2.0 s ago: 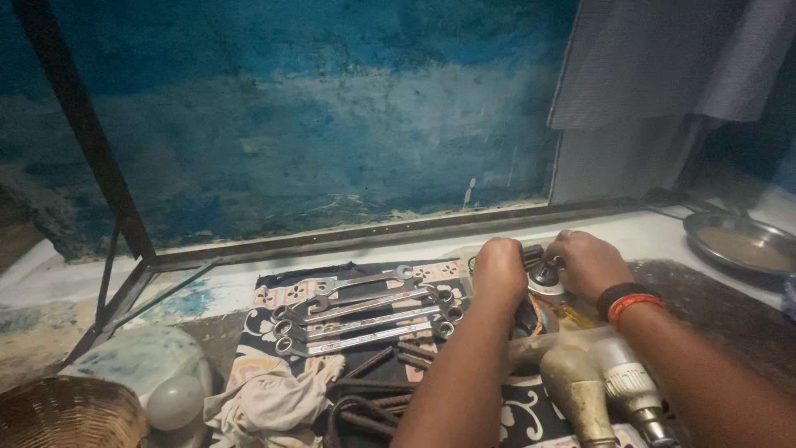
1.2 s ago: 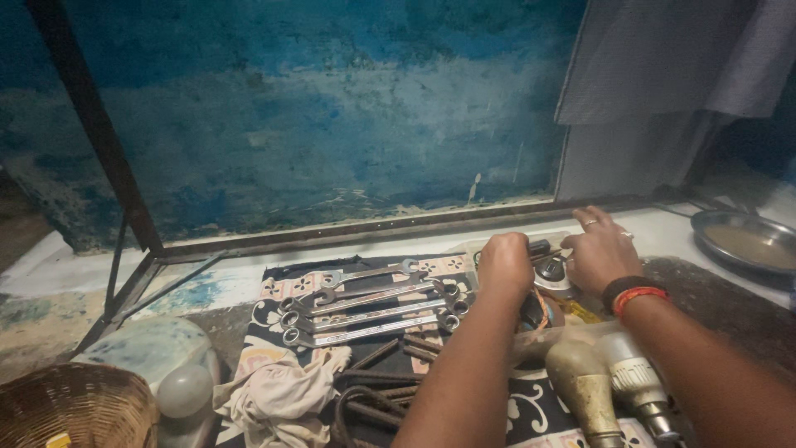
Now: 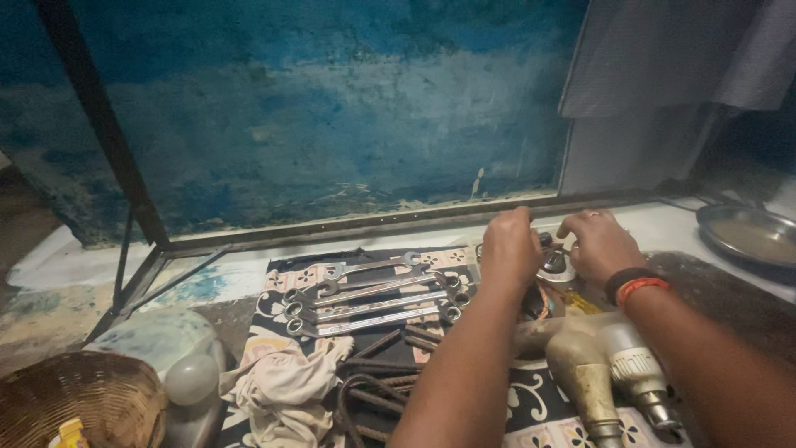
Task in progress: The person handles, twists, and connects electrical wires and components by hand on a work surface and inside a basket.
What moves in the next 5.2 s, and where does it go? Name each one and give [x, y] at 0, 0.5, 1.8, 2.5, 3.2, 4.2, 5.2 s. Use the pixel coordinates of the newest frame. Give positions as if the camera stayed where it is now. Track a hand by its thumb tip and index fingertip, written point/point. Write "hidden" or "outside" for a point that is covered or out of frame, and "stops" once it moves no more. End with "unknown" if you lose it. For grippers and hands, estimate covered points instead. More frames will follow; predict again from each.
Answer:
rusty metal nail: hidden hidden hidden [145, 346] [507, 230] [534, 249] [537, 252]
left hand: [532, 231]/[528, 220] [442, 225]/[448, 207] [154, 403]/[153, 390] [154, 349]/[137, 342] [485, 249]/[490, 228] [507, 258]/[515, 247] [513, 261]/[518, 257]
right hand: [578, 246]/[563, 234] [473, 222]/[452, 204] [178, 410]/[189, 390] [163, 335]/[163, 335] [529, 227]/[525, 221] [563, 256]/[547, 243] [565, 255]/[549, 249]

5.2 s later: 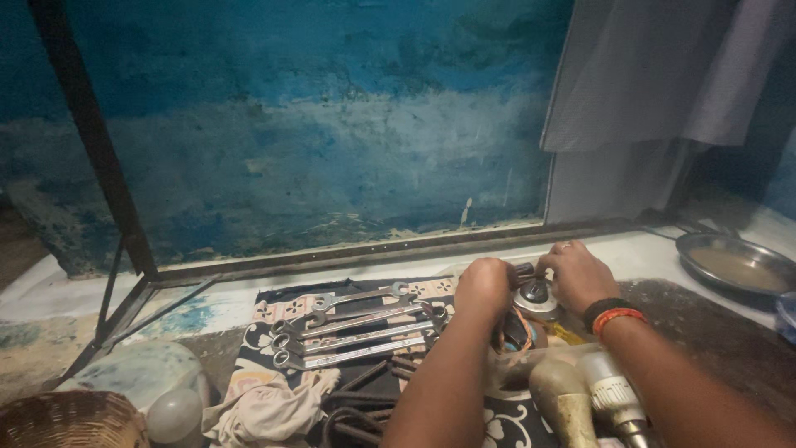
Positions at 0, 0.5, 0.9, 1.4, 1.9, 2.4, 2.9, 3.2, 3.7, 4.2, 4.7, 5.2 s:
rusty metal nail: hidden hidden hidden hidden hidden [232, 296] [522, 269] [534, 278] [530, 277] [530, 278] hidden hidden
left hand: [506, 286]/[510, 281] [505, 280]/[515, 271] [472, 263]/[476, 251] [136, 330]/[139, 325] [121, 447]/[119, 420] [212, 303]/[217, 296] [500, 276]/[507, 265] [517, 274]/[520, 270] [511, 286]/[512, 276] stops
right hand: [555, 280]/[540, 274] [560, 272]/[546, 266] [494, 267]/[485, 255] [157, 361]/[141, 352] [139, 438]/[146, 427] [257, 294]/[254, 293] [545, 259]/[534, 260] [551, 278]/[545, 275] [547, 278]/[540, 272] [549, 285]/[541, 282] stops

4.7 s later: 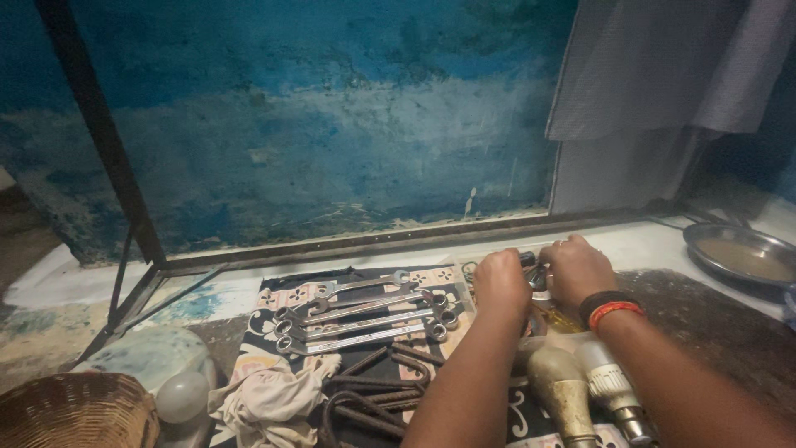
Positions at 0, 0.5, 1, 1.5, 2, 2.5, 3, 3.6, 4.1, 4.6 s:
rusty metal nail: hidden hidden hidden hidden hidden hidden [299, 284] [536, 268] stops
left hand: [514, 277]/[514, 267] [515, 274]/[516, 268] [536, 266]/[532, 255] [332, 244]/[328, 231] [113, 446]/[116, 427] outside/[111, 437] [292, 289]/[286, 281] [515, 270]/[523, 263] [509, 274]/[515, 265] [517, 277]/[522, 270]
right hand: [553, 276]/[543, 268] [552, 276]/[545, 271] [543, 266]/[545, 258] [338, 245]/[344, 236] outside/[103, 441] [108, 437]/[106, 430] [316, 282]/[310, 280] [556, 266]/[551, 261] [550, 272]/[542, 265] [549, 276]/[540, 268]

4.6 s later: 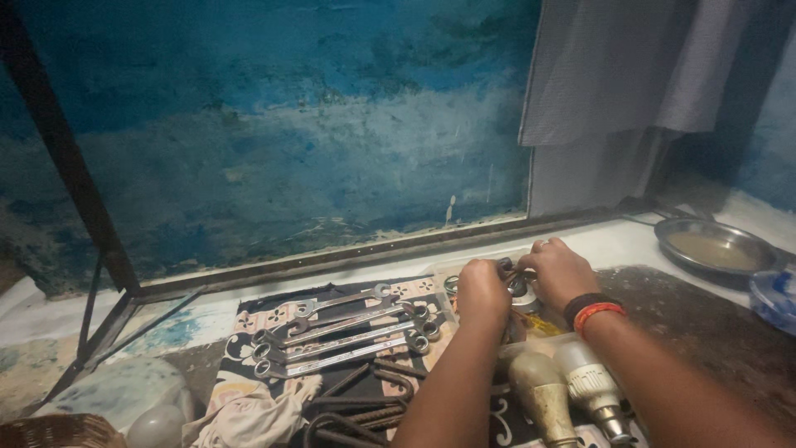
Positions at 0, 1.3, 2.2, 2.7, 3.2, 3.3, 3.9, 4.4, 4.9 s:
rusty metal nail: hidden hidden hidden hidden [115, 422] [129, 394] [457, 266] [509, 275] [509, 278]
left hand: [498, 282]/[503, 275] [514, 268]/[508, 259] [165, 327]/[157, 312] outside [131, 441]/[128, 427] [126, 405]/[130, 395] [443, 270]/[442, 264] [489, 280]/[496, 274] [491, 289]/[497, 277]
right hand: [529, 279]/[519, 272] [531, 280]/[522, 268] [182, 327]/[180, 314] outside/[158, 447] [124, 419]/[109, 412] [134, 388]/[137, 386] [479, 260]/[467, 258] [530, 281]/[520, 275] [531, 285]/[523, 279]

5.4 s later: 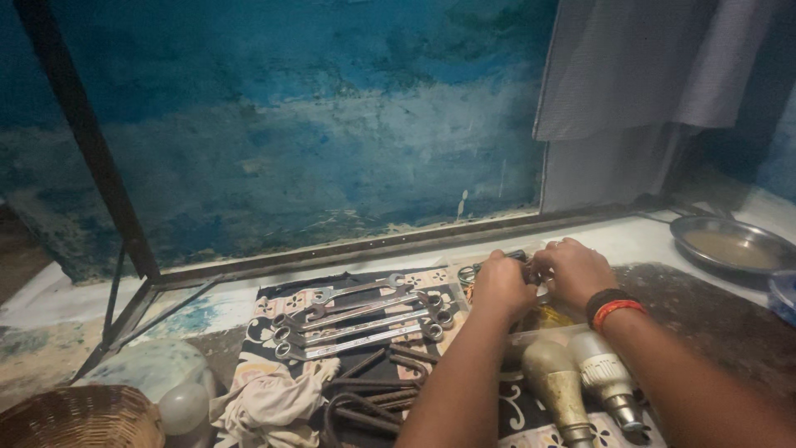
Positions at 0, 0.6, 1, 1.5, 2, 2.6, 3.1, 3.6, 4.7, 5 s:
rusty metal nail: hidden hidden hidden hidden hidden hidden [305, 264] [495, 249] [467, 219] [520, 228]
left hand: [533, 290]/[529, 279] [535, 272]/[529, 262] [486, 256]/[492, 239] [157, 367]/[155, 362] [162, 443]/[160, 428] [110, 444]/[96, 412] [311, 289]/[310, 245] [489, 235]/[488, 240] [443, 235]/[443, 217] [510, 228]/[516, 210]
right hand: [545, 278]/[540, 275] [544, 276]/[537, 269] [494, 260]/[502, 257] [145, 400]/[149, 378] outside [149, 413]/[126, 399] [305, 267]/[311, 249] [505, 257]/[498, 252] [486, 241]/[480, 226] [529, 239]/[529, 231]

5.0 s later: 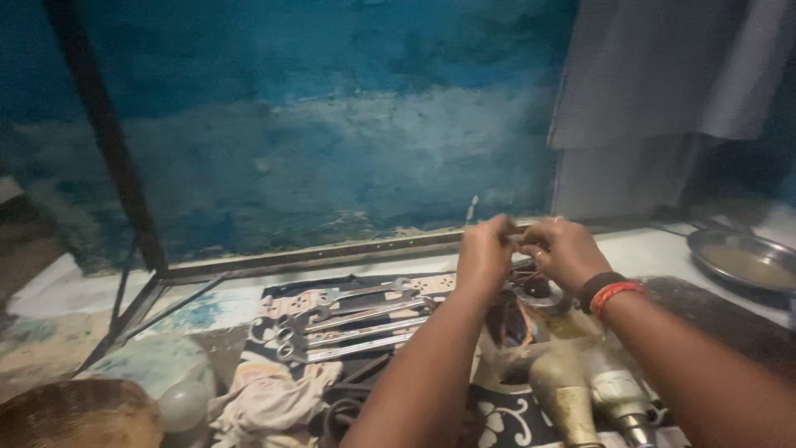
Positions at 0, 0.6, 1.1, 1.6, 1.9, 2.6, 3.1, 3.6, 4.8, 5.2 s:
rusty metal nail: [517, 236] [527, 263] [528, 264] hidden hidden hidden hidden hidden hidden hidden
rusty metal nail: hidden hidden hidden hidden hidden hidden [137, 403] [300, 277] [535, 265] [536, 266]
left hand: [507, 236]/[514, 218] [529, 271]/[518, 266] [522, 274]/[516, 266] [524, 246]/[519, 242] [382, 239]/[381, 231] outside/[154, 447] [163, 422]/[158, 410] [292, 254]/[290, 259] [518, 266]/[513, 256] [519, 266]/[520, 257]
right hand: [527, 248]/[527, 240] [550, 274]/[537, 263] [545, 274]/[537, 269] [534, 257]/[532, 244] [394, 245]/[393, 230] outside/[181, 431] [134, 410]/[140, 406] [320, 282]/[309, 270] [561, 269]/[553, 262] [561, 271]/[553, 265]

